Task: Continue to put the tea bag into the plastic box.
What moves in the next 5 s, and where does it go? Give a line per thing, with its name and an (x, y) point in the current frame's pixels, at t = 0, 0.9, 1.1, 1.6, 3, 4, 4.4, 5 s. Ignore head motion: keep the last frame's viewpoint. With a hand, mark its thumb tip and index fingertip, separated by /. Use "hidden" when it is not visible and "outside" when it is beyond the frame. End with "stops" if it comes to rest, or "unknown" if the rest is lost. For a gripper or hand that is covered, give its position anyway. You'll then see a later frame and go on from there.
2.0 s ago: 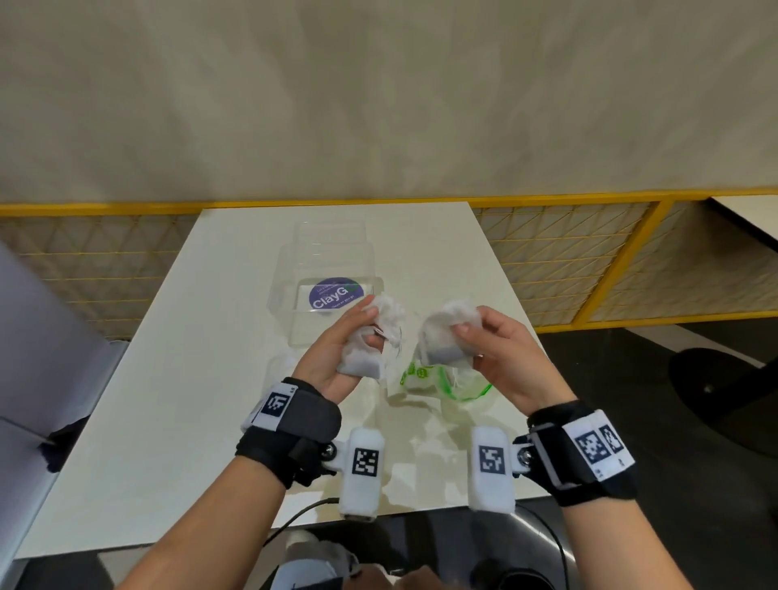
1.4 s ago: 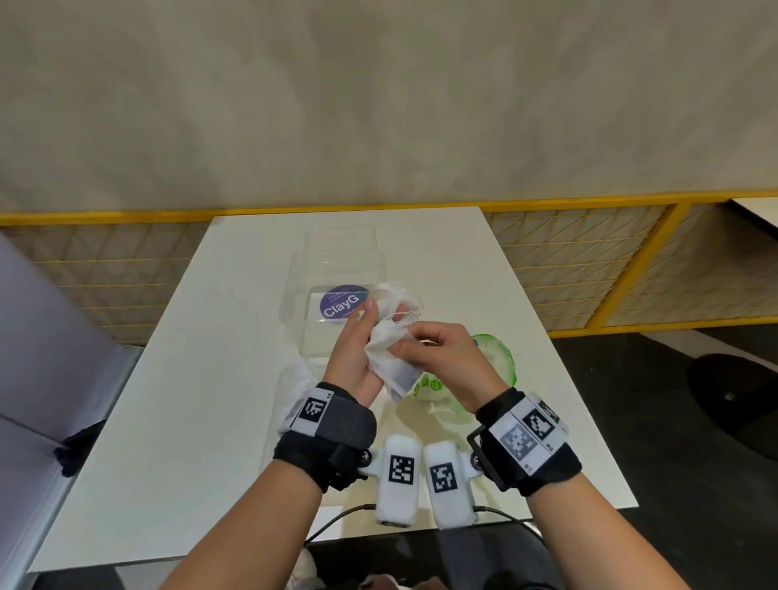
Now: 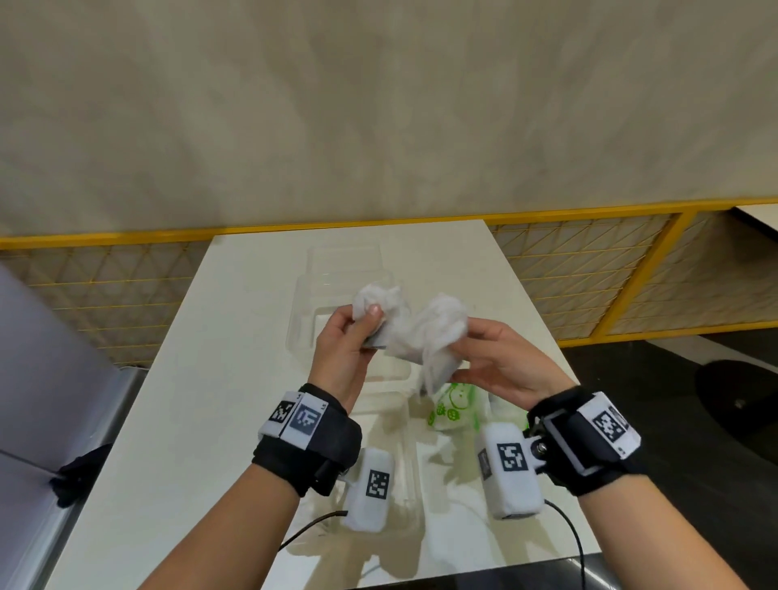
bunch of white tea bags: (381, 313) (402, 340) (404, 345) (405, 368) (237, 365) (294, 367) (322, 378) (282, 360)
bunch of white tea bags: (433, 336) (431, 352) (450, 351) (474, 334) hidden hidden hidden hidden
left hand: (377, 309)/(377, 310) (413, 322)/(420, 298) (410, 319)/(418, 301) (411, 344)/(416, 326) (236, 346)/(265, 332) (283, 351)/(307, 345) (317, 354)/(336, 341) (250, 333)/(291, 318)
right hand: (449, 342)/(428, 332) (437, 361)/(436, 358) (462, 359)/(453, 347) (492, 342)/(477, 332) (250, 348)/(255, 351) (313, 322)/(313, 313) (312, 348)/(318, 341) (291, 307)/(299, 291)

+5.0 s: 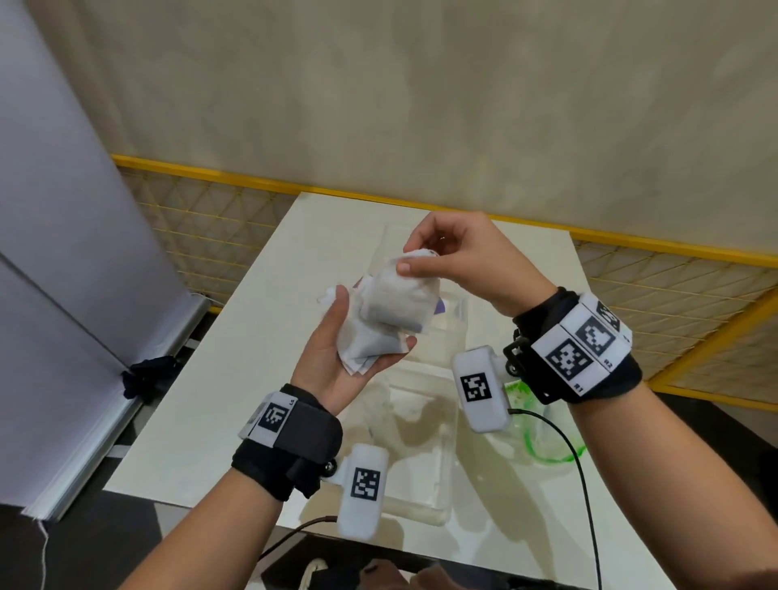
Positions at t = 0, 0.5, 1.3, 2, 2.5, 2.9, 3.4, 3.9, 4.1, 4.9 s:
bunch of white tea bags: (377, 319) (340, 309) (316, 337) (273, 369) (284, 370) (322, 368) (370, 372) (397, 376) (399, 376) (372, 335)
white tea bag: hidden hidden (352, 324) (405, 396) (402, 386) stops
left hand: (360, 285)/(386, 282) (358, 303)/(367, 297) (338, 350)/(342, 312) (287, 354)/(290, 335) (294, 356)/(308, 344) (331, 353)/(348, 348) (368, 335)/(379, 342) (412, 342)/(426, 336) (409, 342)/(426, 334) (369, 321)/(364, 301)
right hand: (396, 271)/(410, 257) (355, 260)/(372, 254) (371, 323)/(365, 312) (423, 380)/(413, 380) (448, 398)/(401, 373) (401, 339)/(399, 316) (421, 370)/(410, 355) (400, 347)/(399, 343) (410, 340)/(401, 337) (410, 313)/(397, 311)

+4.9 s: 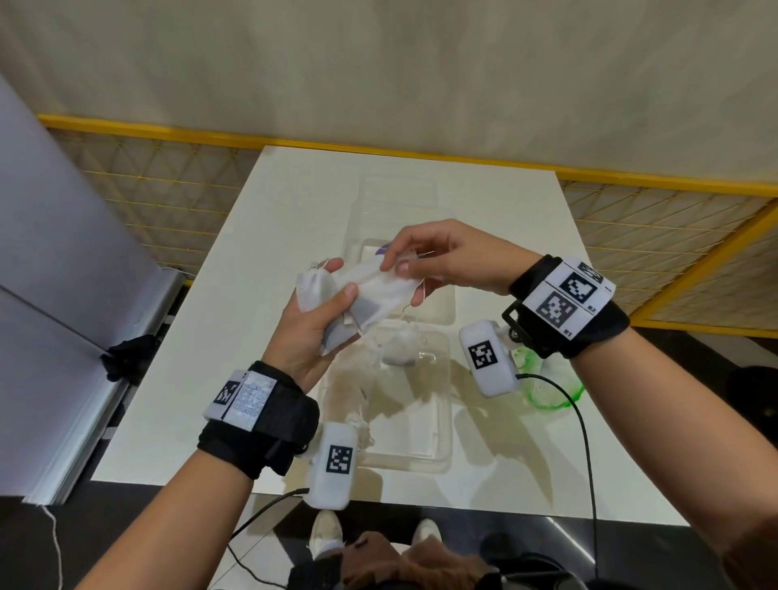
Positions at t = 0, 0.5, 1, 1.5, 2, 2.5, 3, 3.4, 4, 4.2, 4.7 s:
bunch of white tea bags: (356, 298) (343, 301) (300, 334) (317, 349) (323, 346) (355, 341) (397, 321) (404, 292) (382, 297) (381, 316) (400, 382)
white tea bag: hidden (386, 284) (408, 369) (394, 358) (398, 351) (400, 357) (400, 357) (400, 357) (400, 357) (400, 357) hidden
left hand: (351, 283)/(344, 261) (372, 305)/(360, 273) (309, 306)/(315, 294) (326, 326)/(339, 317) (332, 328)/(342, 316) (366, 332)/(364, 324) (413, 329)/(402, 293) (406, 321)/(369, 241) (378, 319)/(371, 275) (379, 357)/(371, 292) (323, 371)/(320, 336)
right hand: (396, 271)/(382, 269) (395, 285)/(380, 265) (414, 346)/(406, 348) (431, 360)/(399, 353) (428, 376)/(401, 336) (378, 315)/(374, 286) (404, 293)/(405, 288) (409, 258)/(408, 258) (406, 289)/(385, 261) (406, 308)/(393, 293) (410, 365)/(390, 365)

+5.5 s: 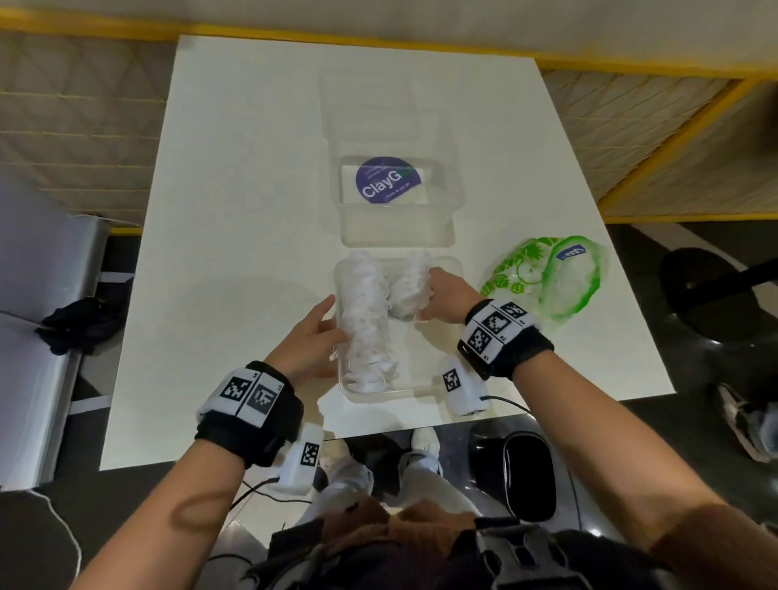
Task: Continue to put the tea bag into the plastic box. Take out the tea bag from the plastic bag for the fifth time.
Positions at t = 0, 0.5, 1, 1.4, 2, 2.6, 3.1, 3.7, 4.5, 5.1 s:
bunch of white tea bags: hidden hidden hidden hidden (537, 286) (554, 265) (604, 216) (604, 245) (505, 272) (379, 278)
green and clear plastic bag: (547, 275) (547, 275) (547, 275) (557, 271) (565, 282) (551, 256) (571, 273) (581, 283) stops
left hand: (349, 335)/(334, 296) (350, 336)/(340, 295) (438, 259)/(448, 221) (555, 279)/(536, 248) (539, 275)/(542, 259) (529, 268)/(523, 248) (557, 273)/(554, 249) (670, 238)/(622, 244) (498, 246)/(511, 245) (342, 230)/(387, 236)
right hand: (418, 314)/(430, 282) (425, 296)/(421, 275) (589, 261)/(574, 247) (565, 288)/(537, 276) (545, 282)/(536, 288) (573, 273)/(565, 281) (608, 224)/(607, 224) (603, 251)/(587, 246) (529, 242)/(533, 208) (390, 254)/(393, 219)

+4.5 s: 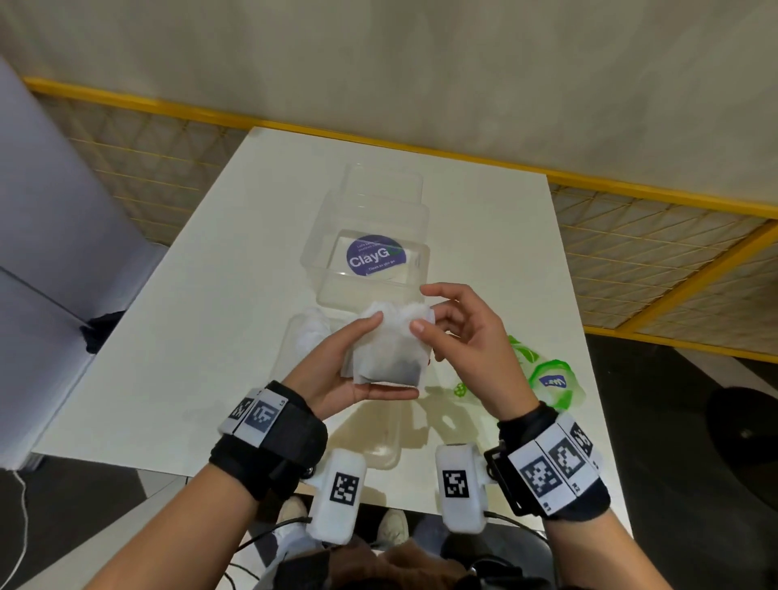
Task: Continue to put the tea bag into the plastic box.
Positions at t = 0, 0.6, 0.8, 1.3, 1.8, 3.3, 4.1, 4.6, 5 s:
bunch of white tea bags: (391, 346) (276, 326) (248, 321) (236, 320) (260, 309) (239, 362) (221, 315) (256, 298) (275, 304)
left hand: (387, 320)/(414, 323) (247, 279)/(300, 293) (224, 294)/(262, 289) (211, 287)/(265, 289) (214, 303)/(257, 287) (248, 347)/(259, 323) (216, 287)/(241, 267) (228, 277)/(230, 272) (225, 239)/(279, 273)
right hand: (413, 322)/(419, 292) (286, 308)/(302, 280) (282, 307)/(286, 304) (252, 309)/(255, 307) (279, 305)/(267, 288) (231, 358)/(227, 353) (232, 312)/(215, 297) (266, 294)/(248, 275) (298, 287)/(288, 279)

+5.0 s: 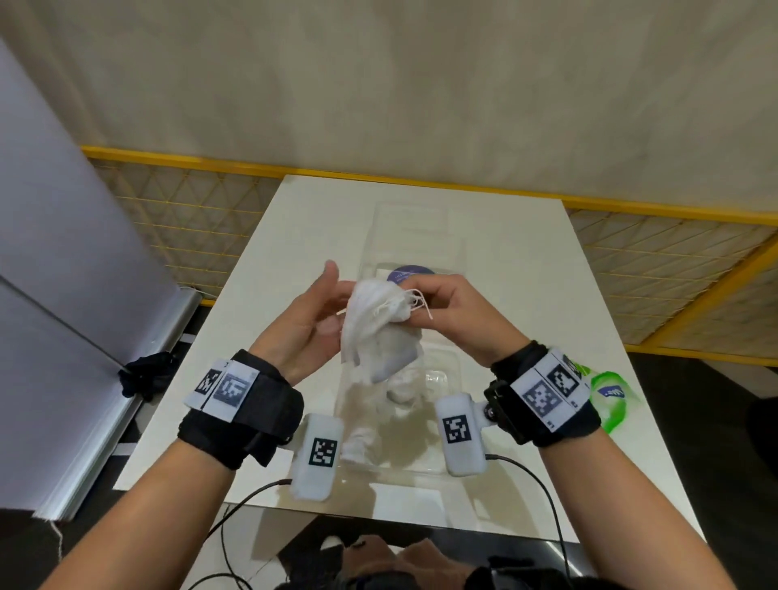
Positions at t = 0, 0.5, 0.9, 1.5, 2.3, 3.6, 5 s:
bunch of white tea bags: (379, 328) (416, 340) (402, 344) (351, 344) (289, 328) (346, 339) (296, 376)
white tea bag: hidden hidden hidden hidden hidden (396, 318) (403, 409)
left hand: (352, 273)/(384, 300) (407, 296)/(444, 294) (402, 307)/(421, 306) (333, 281)/(379, 292) (300, 316)/(315, 304) (371, 342)/(370, 307) (308, 356)/(314, 347)
right hand: (391, 313)/(382, 306) (424, 316)/(415, 264) (413, 323)/(410, 308) (347, 320)/(351, 312) (310, 290)/(299, 286) (402, 320)/(405, 317) (437, 400)/(425, 407)

